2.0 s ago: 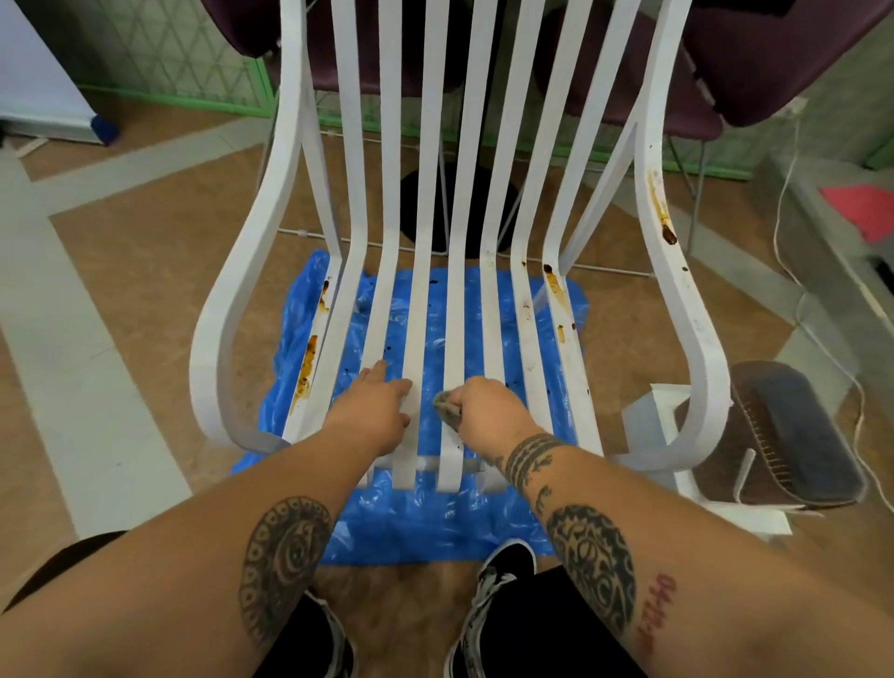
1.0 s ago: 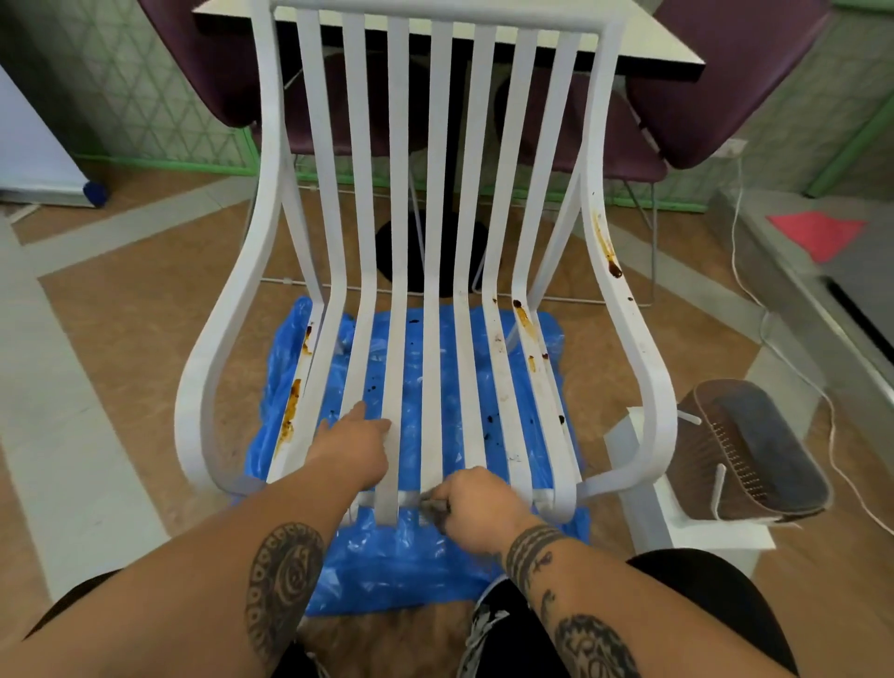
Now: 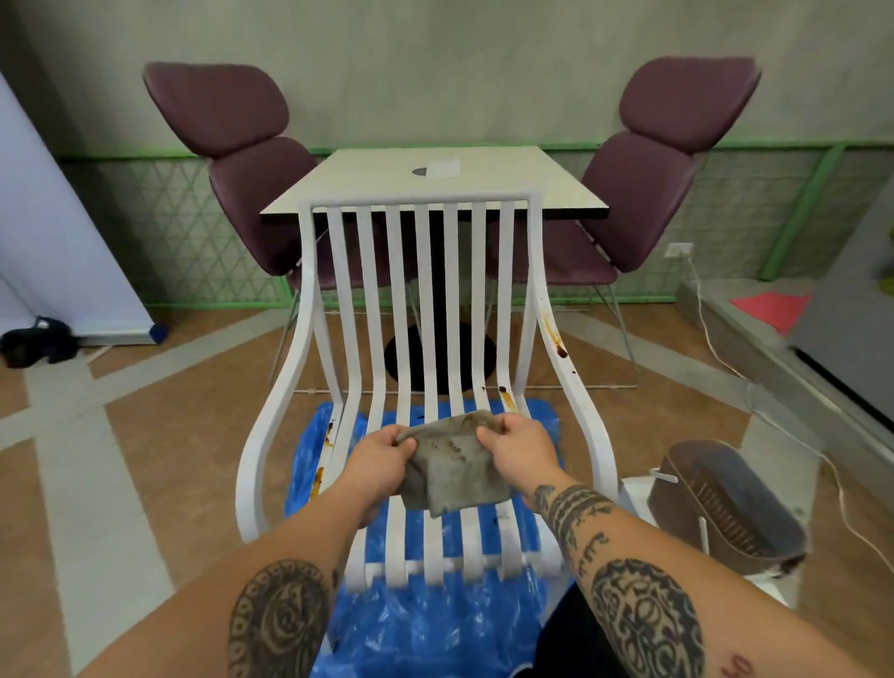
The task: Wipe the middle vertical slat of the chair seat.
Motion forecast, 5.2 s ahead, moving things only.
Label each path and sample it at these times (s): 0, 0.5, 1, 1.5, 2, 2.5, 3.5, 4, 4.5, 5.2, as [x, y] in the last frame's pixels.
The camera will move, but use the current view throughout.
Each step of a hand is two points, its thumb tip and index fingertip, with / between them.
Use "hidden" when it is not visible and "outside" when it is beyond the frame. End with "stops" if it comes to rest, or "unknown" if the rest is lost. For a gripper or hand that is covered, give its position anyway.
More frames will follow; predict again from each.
gray cleaning cloth: [451, 461] [449, 458] [472, 456] [446, 446] [450, 454] [449, 430] [465, 398] [440, 402] [447, 445] [455, 495]
left hand: [409, 438]/[424, 443] [432, 432]/[462, 462] [415, 452]/[419, 448] [424, 458]/[418, 434] [424, 457]/[425, 435] [427, 433]/[425, 423] [423, 433]/[408, 410] [423, 434]/[408, 410] [414, 446]/[409, 412] [438, 505]/[438, 476]
right hand: [481, 425]/[476, 429] [444, 459]/[440, 460] [478, 455]/[476, 453] [459, 451]/[454, 448] [457, 463]/[457, 457] [455, 432]/[460, 424] [456, 372]/[461, 385] [455, 403]/[450, 402] [461, 446]/[462, 447] [469, 503]/[455, 491]

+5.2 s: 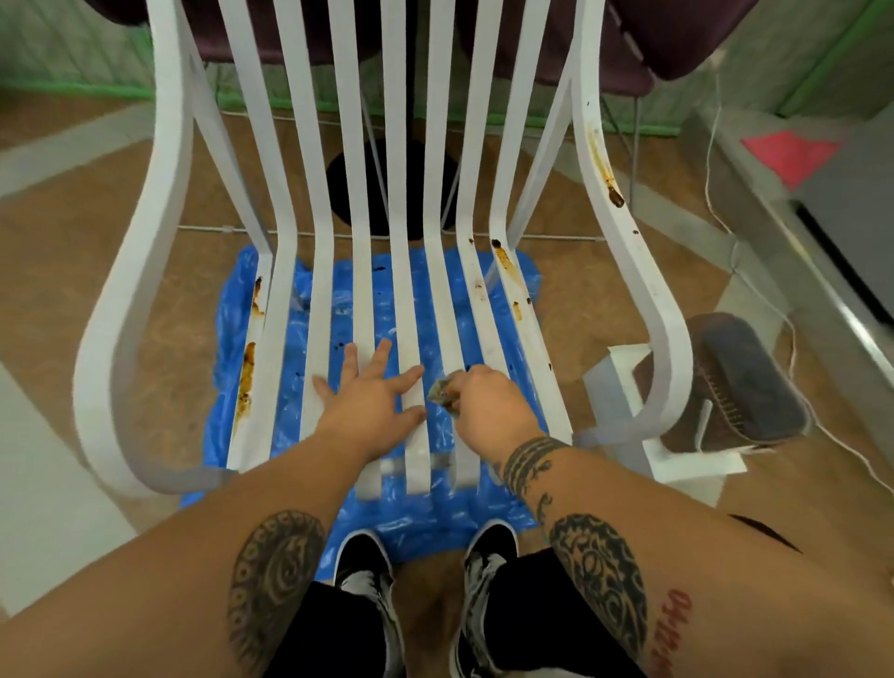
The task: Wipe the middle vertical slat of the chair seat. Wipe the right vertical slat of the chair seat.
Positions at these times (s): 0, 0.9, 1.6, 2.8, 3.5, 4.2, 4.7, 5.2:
gray cleaning cloth: [444, 391] [454, 423] [440, 441] [338, 424] [464, 398] [502, 419] [518, 408] [478, 345]
left hand: [422, 405]/[418, 363] [424, 409]/[422, 365] [366, 417]/[378, 372] [315, 428]/[313, 358] [450, 358]/[454, 369] [496, 383]/[490, 375] [444, 365]/[448, 350] [441, 332]/[433, 301]
right hand: [464, 402]/[443, 385] [472, 439]/[454, 421] [462, 459]/[443, 437] [364, 422]/[352, 423] [472, 371]/[462, 365] [526, 382]/[545, 356] [528, 390]/[530, 393] [486, 337]/[489, 343]

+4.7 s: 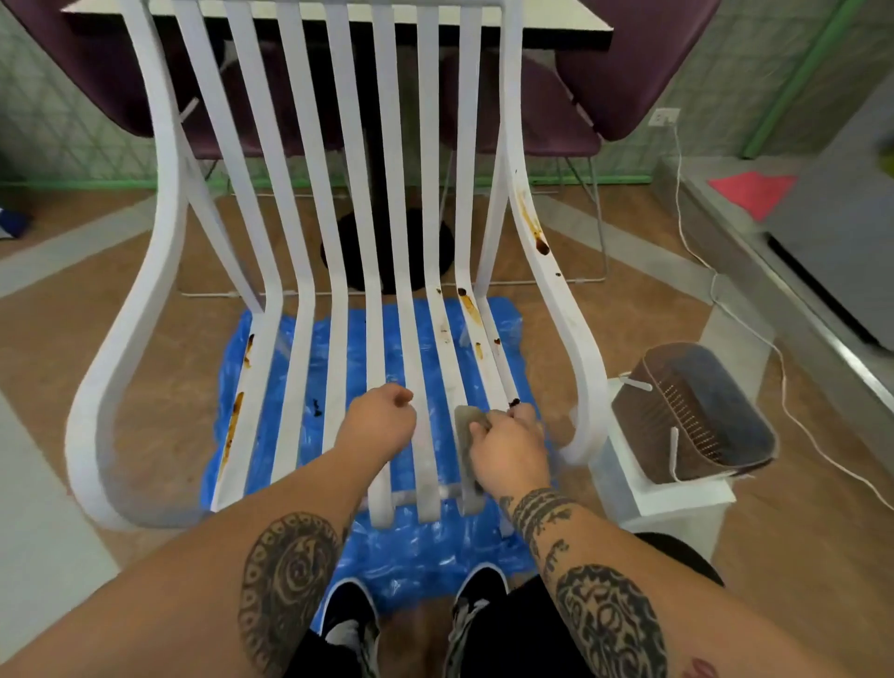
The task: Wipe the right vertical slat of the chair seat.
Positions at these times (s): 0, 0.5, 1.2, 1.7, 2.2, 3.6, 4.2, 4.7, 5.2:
gray cleaning cloth: [471, 440] [438, 385] [441, 350] [430, 323] [427, 279] [421, 299] [418, 281] [431, 332] [425, 294]
left hand: [401, 403]/[408, 390] [406, 375]/[401, 347] [405, 347]/[401, 323] [409, 346]/[401, 321] stops
right hand: [478, 422]/[483, 426] [446, 377]/[449, 382] [447, 345]/[453, 341] [438, 318]/[443, 316] [437, 266]/[438, 268] [433, 277]/[432, 279] [414, 291]/[425, 286] [425, 297]/[426, 296] [434, 297]/[430, 298]

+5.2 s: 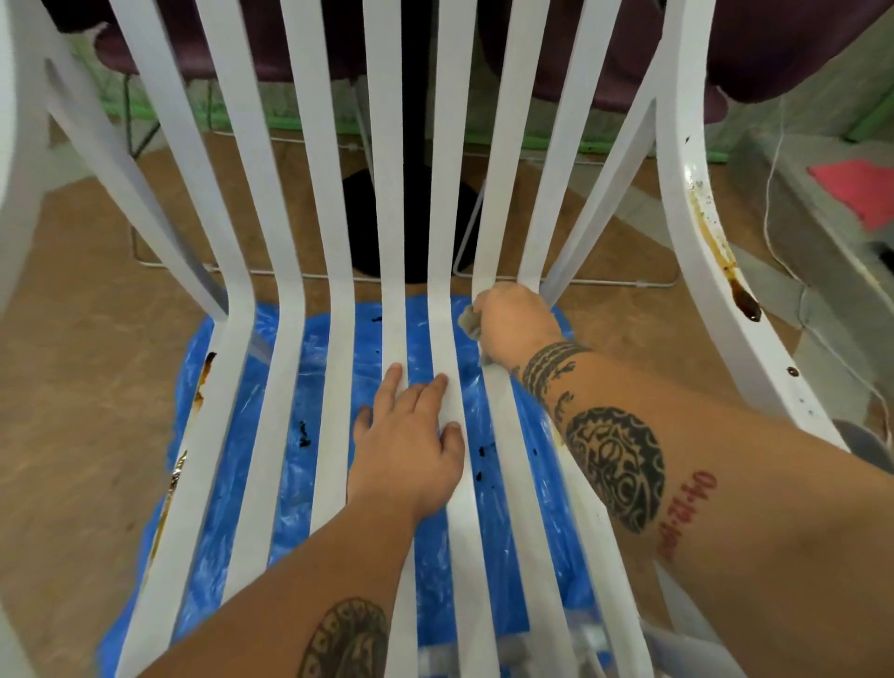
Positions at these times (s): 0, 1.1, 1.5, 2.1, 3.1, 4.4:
gray cleaning cloth: [472, 323] [469, 321] [477, 348] [475, 321] [538, 636] hidden
left hand: [450, 413]/[437, 364] [450, 414]/[438, 366] [449, 414]/[437, 365] [449, 418]/[437, 370] [467, 628]/[457, 538] unknown
right hand: [488, 331]/[479, 329] [489, 326]/[481, 314] [491, 360]/[494, 361] [491, 332]/[497, 328] outside/[558, 651] unknown

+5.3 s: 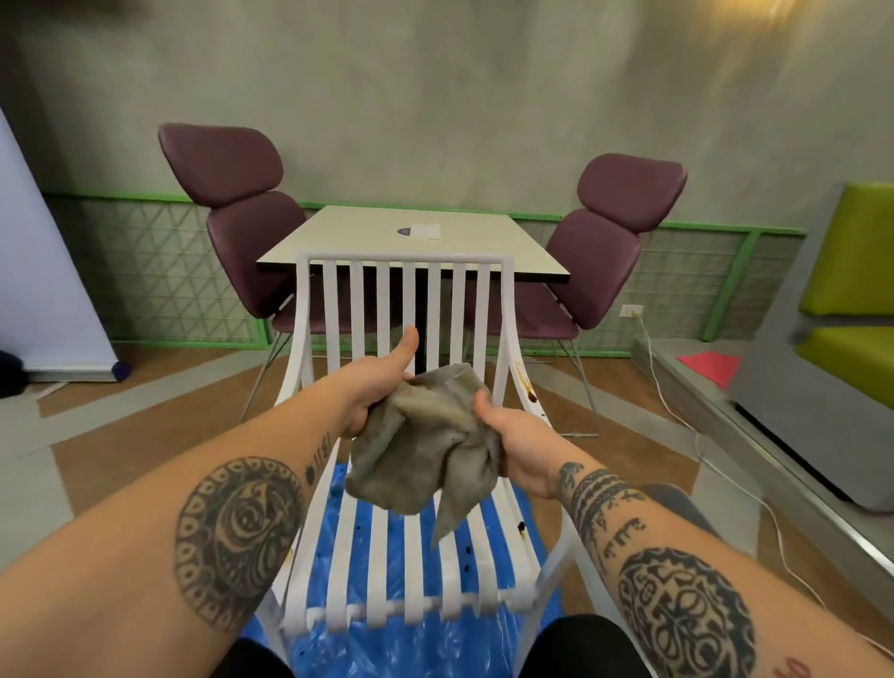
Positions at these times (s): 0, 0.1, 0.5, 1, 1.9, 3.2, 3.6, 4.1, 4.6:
gray cleaning cloth: [425, 445] [424, 435] [448, 442] [447, 448] [446, 425] [502, 524] [496, 491] [491, 478] [484, 446]
left hand: [424, 328]/[426, 395] [438, 361]/[431, 410] [390, 377]/[398, 380] [400, 410]/[413, 393] [407, 367]/[397, 390] [446, 494]/[448, 489] [459, 478]/[450, 456] [462, 480]/[457, 459] [461, 481]/[457, 459]
right hand: [473, 392]/[447, 418] [500, 373]/[462, 397] [507, 358]/[473, 391] [529, 407]/[517, 399] [517, 381]/[521, 407] [509, 543]/[502, 527] [503, 495]/[503, 489] [495, 484]/[498, 483] [490, 454]/[488, 451]

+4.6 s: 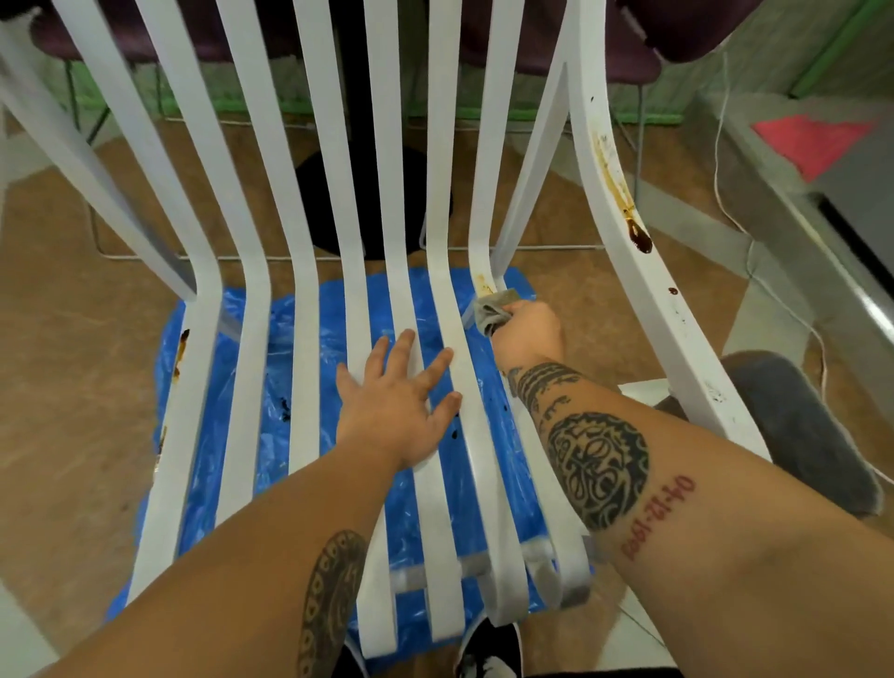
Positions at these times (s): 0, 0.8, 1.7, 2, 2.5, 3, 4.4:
gray cleaning cloth: [493, 310] [476, 262] [480, 254] [487, 254] [498, 247] [480, 253] [503, 366]
left hand: [457, 392]/[447, 343] [438, 373]/[418, 316] stops
right hand: [506, 326]/[500, 317] [495, 273]/[486, 263] [487, 261]/[494, 260] [485, 268]/[493, 266] [496, 264]/[503, 258] [493, 256]/[484, 248] [513, 380]/[505, 373]

